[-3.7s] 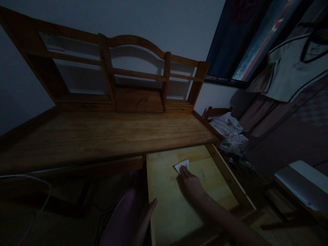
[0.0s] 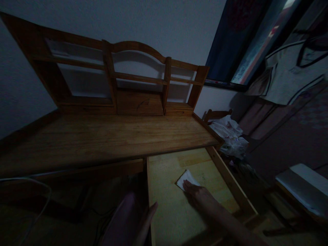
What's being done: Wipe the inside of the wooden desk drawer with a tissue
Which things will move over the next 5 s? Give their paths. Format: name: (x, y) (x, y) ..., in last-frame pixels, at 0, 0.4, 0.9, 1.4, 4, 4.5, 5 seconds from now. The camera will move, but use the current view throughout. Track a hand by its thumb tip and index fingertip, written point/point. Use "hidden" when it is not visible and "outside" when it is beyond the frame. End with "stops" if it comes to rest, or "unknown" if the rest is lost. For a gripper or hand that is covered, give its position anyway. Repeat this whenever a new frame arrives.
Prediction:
white folded tissue: (187, 180) (186, 177) (179, 157) (185, 172) (195, 180) (194, 181) hidden
right hand: (194, 197)/(182, 186) (194, 190)/(182, 180) (183, 167)/(175, 159) (194, 188)/(181, 176) (200, 184)/(195, 179) (193, 184)/(193, 178) unknown

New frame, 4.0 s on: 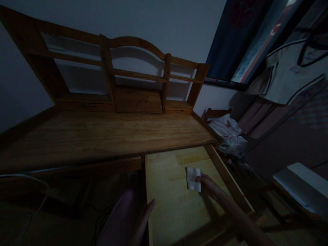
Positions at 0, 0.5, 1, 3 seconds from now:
white folded tissue: (193, 178) (192, 179) hidden (192, 164)

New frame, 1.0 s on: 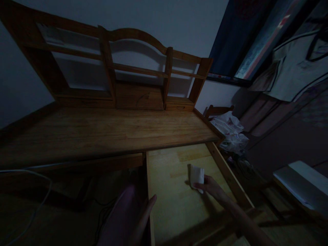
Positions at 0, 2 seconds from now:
left hand: (158, 191)/(155, 196) (155, 186)/(151, 182)

